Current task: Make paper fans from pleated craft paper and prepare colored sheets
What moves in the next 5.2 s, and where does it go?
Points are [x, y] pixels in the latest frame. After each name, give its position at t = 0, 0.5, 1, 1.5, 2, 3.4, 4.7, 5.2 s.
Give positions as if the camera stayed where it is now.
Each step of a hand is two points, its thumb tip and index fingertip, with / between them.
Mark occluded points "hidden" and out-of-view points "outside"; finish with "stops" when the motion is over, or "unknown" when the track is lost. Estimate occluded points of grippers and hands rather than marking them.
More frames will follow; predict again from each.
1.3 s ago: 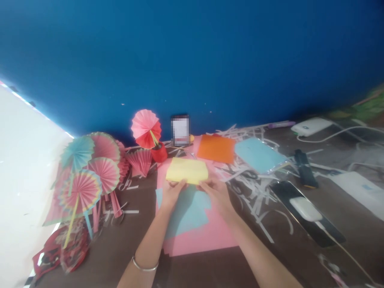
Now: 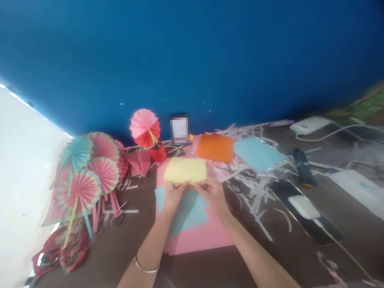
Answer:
left hand: [190, 181]/[188, 181] [191, 181]/[192, 181] [190, 181]/[191, 182] [190, 181]/[189, 181] [189, 180]/[187, 182] [163, 170]/[174, 167] [182, 188]/[187, 186] [178, 193]/[181, 194]
right hand: [194, 183]/[196, 187] [195, 181]/[201, 175] [198, 180]/[204, 173] [197, 180]/[202, 172] [204, 176]/[200, 173] [202, 179]/[201, 187] [205, 179]/[205, 179] [194, 193]/[195, 196]

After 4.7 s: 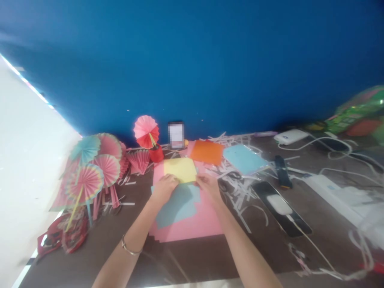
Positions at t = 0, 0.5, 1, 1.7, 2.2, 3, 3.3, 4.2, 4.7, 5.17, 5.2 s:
yellow paper sheet: [181, 170] [180, 174] [179, 176] [180, 176] [180, 176] [180, 176] [181, 177] [182, 181] [177, 178] [179, 183] [179, 183]
left hand: [175, 185]/[179, 183] [171, 189]/[174, 191] [168, 185]/[166, 187] [167, 183]/[163, 187] [171, 190]/[176, 188] [178, 203]/[184, 190] [178, 198]/[184, 190] [176, 193]/[179, 193] [165, 187]/[170, 186] [177, 194]/[179, 193] [177, 194]/[179, 194]
right hand: [195, 176]/[195, 178] [186, 190]/[186, 193] [188, 186]/[187, 189] [187, 184]/[192, 190] [187, 184]/[191, 188] [186, 200]/[191, 186] [192, 192]/[191, 193] [186, 194]/[189, 200] [202, 184]/[202, 190] [188, 193]/[183, 193] [189, 192]/[183, 193]

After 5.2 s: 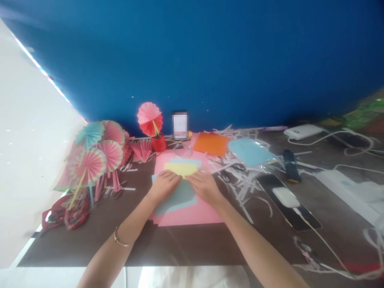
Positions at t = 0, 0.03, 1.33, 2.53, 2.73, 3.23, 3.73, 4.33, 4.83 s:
yellow paper sheet: [181, 170] [181, 170] [184, 168] [184, 168] [183, 167] [179, 167] [183, 168] [195, 163] [180, 159]
left hand: [178, 180]/[180, 180] [178, 180]/[180, 180] [168, 175]/[171, 173] [172, 178]/[176, 178] [170, 175]/[173, 176] [167, 173]/[170, 174] [174, 180]/[177, 182] [162, 173]/[165, 173] [174, 175]/[174, 165]
right hand: [190, 179]/[184, 179] [190, 178]/[185, 179] [189, 177]/[188, 177] [192, 179]/[194, 184] [195, 177]/[196, 183] [192, 177]/[191, 173] [190, 179]/[188, 182] [207, 169]/[204, 170] [189, 180]/[187, 179]

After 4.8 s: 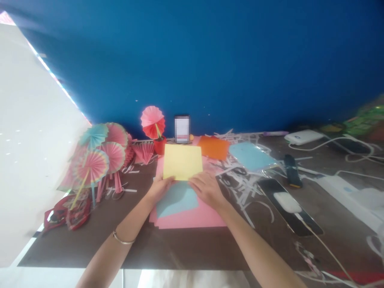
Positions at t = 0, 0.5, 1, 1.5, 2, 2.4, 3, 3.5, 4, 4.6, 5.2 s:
yellow paper sheet: [182, 162] [187, 164] [184, 163] [182, 165] [184, 168] [183, 173] [182, 175] [176, 173] [175, 173] [175, 174] [171, 169]
dark-handled scissors: hidden hidden hidden hidden hidden hidden hidden hidden hidden [229, 171] [237, 158]
left hand: [176, 177]/[176, 168] [175, 176]/[178, 169] [177, 179]/[176, 167] [178, 179]/[169, 161] [177, 179]/[175, 168] [167, 170]/[162, 156] [170, 178]/[169, 180] [167, 173]/[167, 173] [166, 172]/[167, 170] [166, 173]/[165, 174] [161, 169]/[163, 166]
right hand: [190, 182]/[189, 182] [189, 182]/[190, 184] [194, 182]/[193, 185] [197, 171]/[199, 165] [202, 169]/[202, 169] [203, 168]/[201, 168] [205, 167]/[204, 169] [232, 171]/[225, 162] [248, 155]/[248, 151] [234, 174]/[226, 165] [238, 163]/[236, 156]

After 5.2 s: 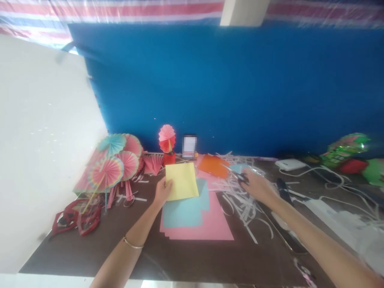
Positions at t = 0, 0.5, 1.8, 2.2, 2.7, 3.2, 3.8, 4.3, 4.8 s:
yellow paper sheet: [181, 181] [181, 179] [178, 176] [173, 173] [177, 175] stops
dark-handled scissors: [239, 177] [206, 183] [207, 189] [206, 195] [204, 196] stops
left hand: [173, 180]/[174, 178] [172, 180]/[172, 176] [169, 178]/[170, 179] [165, 175]/[165, 177] [169, 176]/[168, 176] stops
right hand: [241, 181]/[239, 175] [200, 181]/[201, 178] [201, 187]/[201, 183] [201, 197]/[200, 196] [201, 192]/[196, 196] [202, 192]/[197, 197] [201, 192]/[195, 195] stops

